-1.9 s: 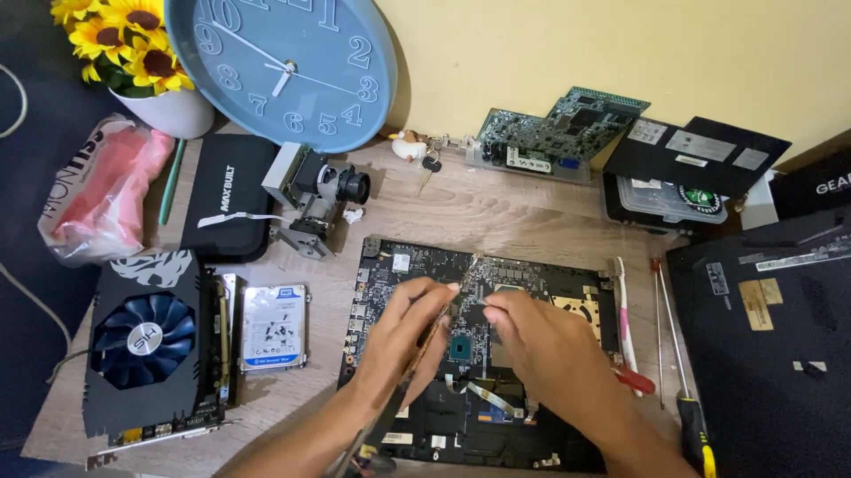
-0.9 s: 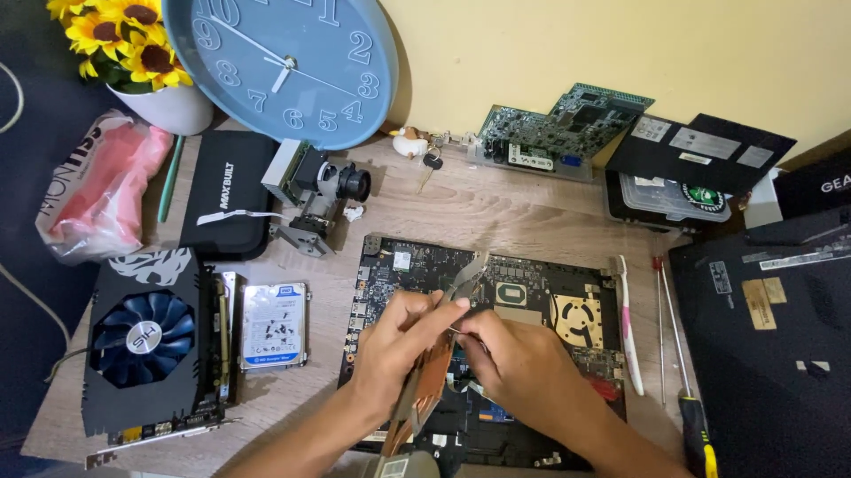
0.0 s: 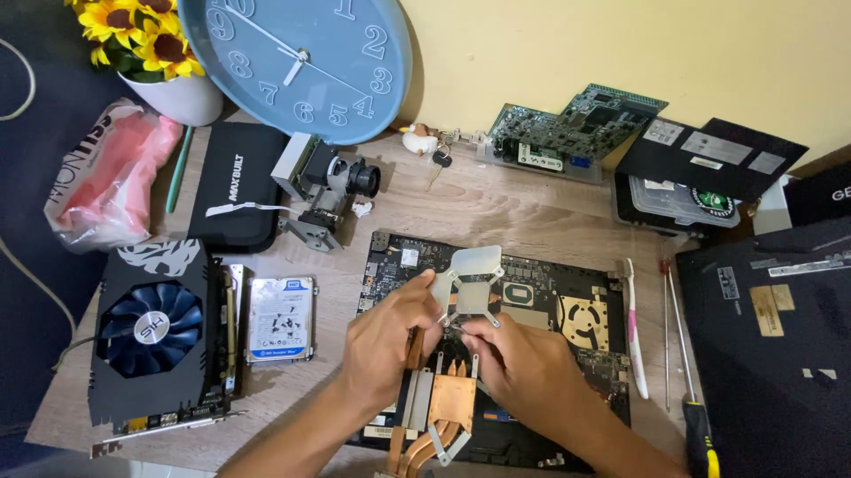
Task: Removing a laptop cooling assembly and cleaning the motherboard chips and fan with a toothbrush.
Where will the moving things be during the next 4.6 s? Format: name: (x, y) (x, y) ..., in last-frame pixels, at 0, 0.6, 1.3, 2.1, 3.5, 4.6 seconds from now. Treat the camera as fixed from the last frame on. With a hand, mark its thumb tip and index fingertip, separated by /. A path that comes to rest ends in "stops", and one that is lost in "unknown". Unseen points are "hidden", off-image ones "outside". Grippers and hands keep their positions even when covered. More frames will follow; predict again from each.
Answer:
left hand: (422, 310)/(433, 328) (448, 318)/(439, 318) (447, 315)/(439, 316) (447, 318)/(441, 326) (439, 317)/(435, 331) (439, 329)/(437, 328)
right hand: (470, 339)/(475, 333) (466, 339)/(484, 345) (470, 337)/(484, 343) (463, 344)/(466, 334) (460, 341)/(448, 352) (460, 342)/(447, 347)

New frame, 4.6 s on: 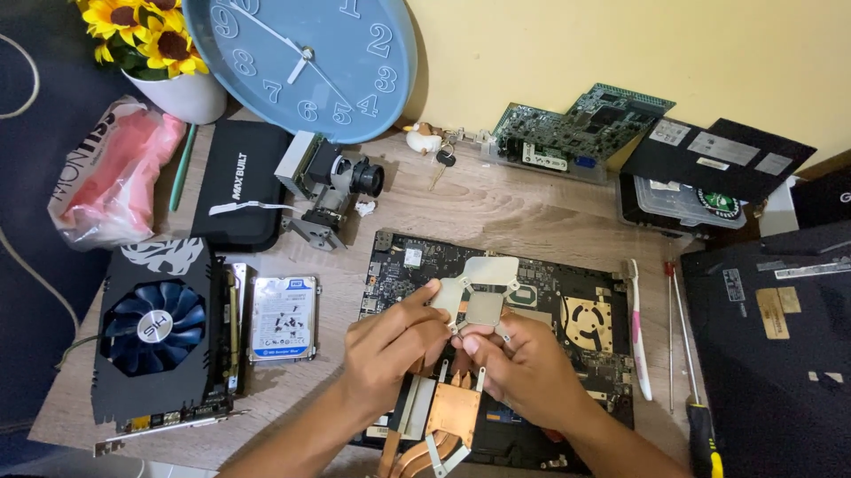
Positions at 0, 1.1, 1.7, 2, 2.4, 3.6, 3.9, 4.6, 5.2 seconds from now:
left hand: (448, 329)/(445, 328) (453, 337)/(450, 331) (456, 333)/(452, 341) (461, 339)/(454, 336) (455, 336)/(450, 332) (464, 337)/(452, 333) (460, 333)/(455, 336) (461, 332)/(453, 335) (450, 324)/(446, 334)
right hand: (468, 341)/(454, 347) (464, 342)/(464, 364) (467, 346)/(508, 355) (466, 344)/(469, 362) (462, 345)/(480, 358) (462, 347)/(470, 356) (478, 343)/(474, 356) (461, 349)/(485, 350) (462, 352)/(465, 338)

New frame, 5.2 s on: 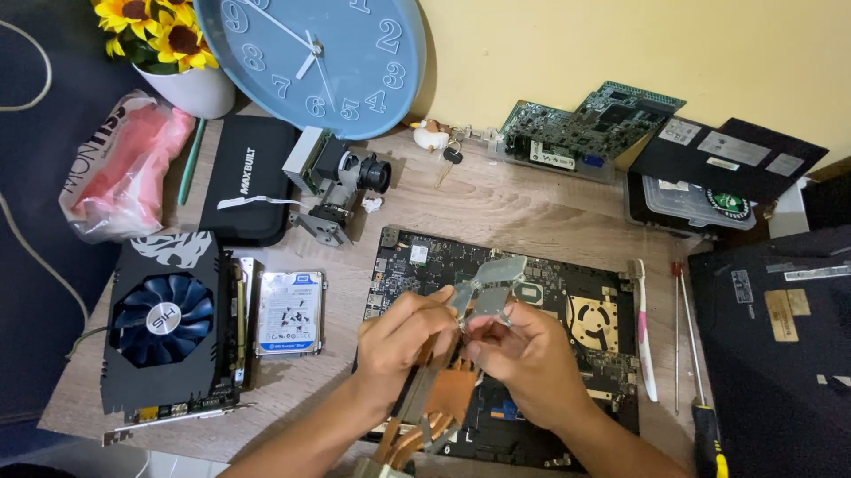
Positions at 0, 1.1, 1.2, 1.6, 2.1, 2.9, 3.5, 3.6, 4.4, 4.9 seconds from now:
laptop cooling assembly with copper heat pipes and fan: (439, 388) (357, 273) (368, 276) (392, 273) (523, 258) (499, 285) (496, 299) (495, 301) (507, 308) (500, 307)
pink and white toothbrush: (644, 328) (644, 328) (644, 328) (644, 328) (644, 328) (645, 317) (608, 294) (589, 303) (578, 304) (568, 305)
small red-handled screwdriver: hidden (690, 300) (683, 294) (682, 305) (745, 340) stops
left hand: (455, 320)/(450, 330) (495, 338)/(481, 299) (497, 338)/(485, 304) (519, 348)/(496, 333) (530, 410)/(534, 385) (485, 273)/(501, 271) (484, 287)/(498, 295) (483, 289)/(498, 287) (498, 300)/(505, 320) (491, 296)/(504, 306)
right hand: (466, 348)/(469, 334) (682, 297)/(680, 265) (673, 300)/(672, 272) (658, 302)/(661, 281) (550, 359)/(523, 301) (656, 314)/(655, 300) (630, 305)/(622, 282) (613, 308)/(602, 286) (590, 326)/(580, 295) (577, 321)/(565, 302)

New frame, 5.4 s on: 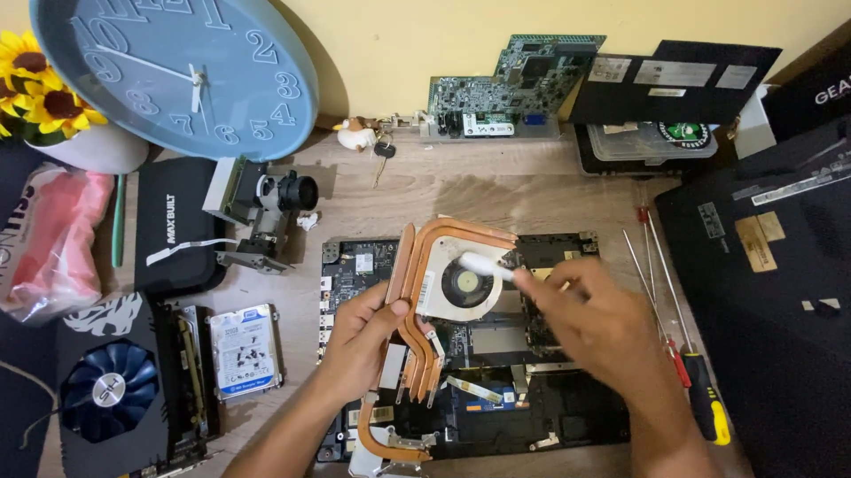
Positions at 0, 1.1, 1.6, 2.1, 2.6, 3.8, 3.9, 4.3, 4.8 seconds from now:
pink and white toothbrush: (524, 280) (529, 296) (519, 288) (529, 296) (508, 315) (519, 299) (520, 278) (519, 302) (549, 253)
left hand: (405, 303)/(428, 294) (405, 303)/(426, 297) (415, 306)/(433, 314) (406, 303)/(425, 309) (409, 307)/(415, 329) (408, 303)/(415, 326) (411, 303)/(425, 324) (406, 299)/(420, 317) (406, 298)/(427, 299)
right hand: (537, 294)/(514, 277) (546, 310)/(520, 290) (538, 305)/(517, 288) (550, 306)/(521, 294) (537, 321)/(510, 304) (540, 312)/(509, 296) (536, 304)/(511, 284) (552, 318)/(515, 302) (564, 271)/(554, 248)

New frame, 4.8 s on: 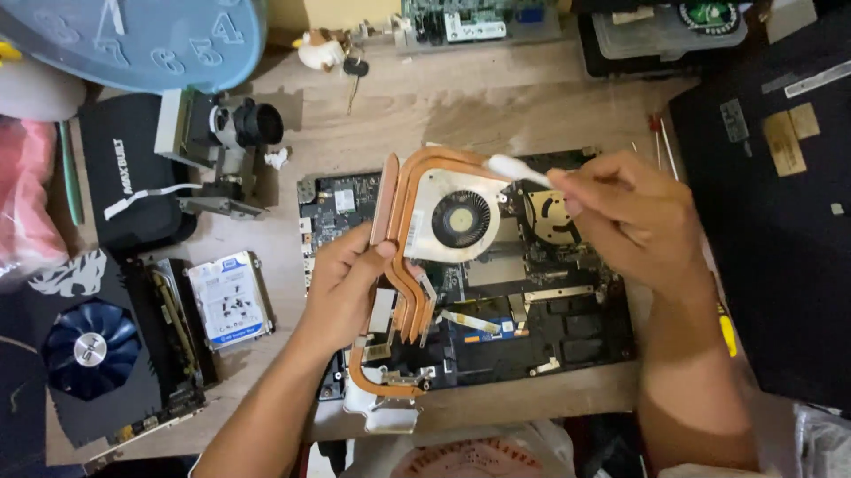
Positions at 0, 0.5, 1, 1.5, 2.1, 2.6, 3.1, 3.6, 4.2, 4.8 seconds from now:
laptop cooling assembly with copper heat pipes and fan: (415, 259) (410, 259) (408, 258) (409, 259) (420, 270) (388, 246) (398, 249) (417, 259) (409, 260) (396, 253)
pink and white toothbrush: (553, 183) (538, 214) (526, 233) (526, 234) (500, 243) (552, 199) (494, 241) (497, 240) (513, 247) (547, 203)
left hand: (393, 247)/(417, 246) (391, 248)/(413, 246) (393, 247)/(414, 261) (392, 247)/(411, 270) (398, 254)/(405, 278) (371, 231)/(384, 242) (388, 239)/(408, 243) (395, 251)/(411, 256) (396, 256)/(413, 260) (383, 234)/(393, 249)
right hand: (570, 203)/(559, 176) (553, 229)/(525, 221) (551, 243)/(519, 236) (550, 247)/(517, 239) (540, 238)/(511, 234) (561, 208)/(556, 193) (527, 242)/(501, 243) (534, 240)/(505, 236) (541, 252)/(510, 246) (566, 212)/(554, 201)

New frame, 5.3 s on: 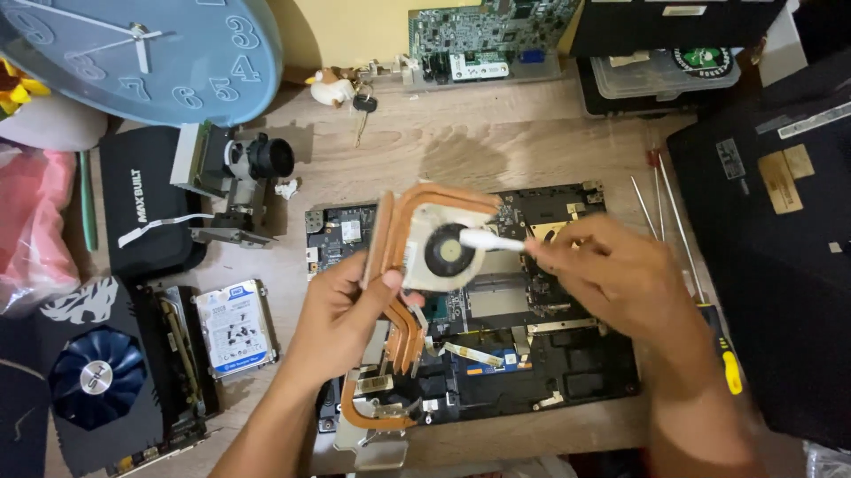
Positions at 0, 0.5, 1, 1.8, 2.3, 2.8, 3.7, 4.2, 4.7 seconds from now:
laptop cooling assembly with copper heat pipes and fan: (407, 284) (417, 288) (393, 278) (416, 297) (414, 295) (416, 294) (381, 275) (414, 302) (421, 306)
pink and white toothbrush: (529, 247) (531, 253) (521, 254) (506, 254) (476, 294) (478, 290) (531, 228) (490, 256) (523, 248)
left hand: (399, 269)/(418, 273) (410, 283)/(427, 273) (378, 264)/(392, 263) (398, 274)/(394, 306) (399, 273)/(406, 296) (402, 275)/(402, 304) (344, 242)/(366, 226) (392, 272)/(413, 266) (402, 280)/(419, 273)
right hand: (544, 267)/(527, 270) (543, 272)/(522, 266) (547, 441)/(545, 441) (526, 273)/(508, 243) (515, 288)/(483, 274) (523, 275)/(488, 266) (533, 241)/(530, 222) (517, 265)/(501, 245) (548, 259)/(528, 244)

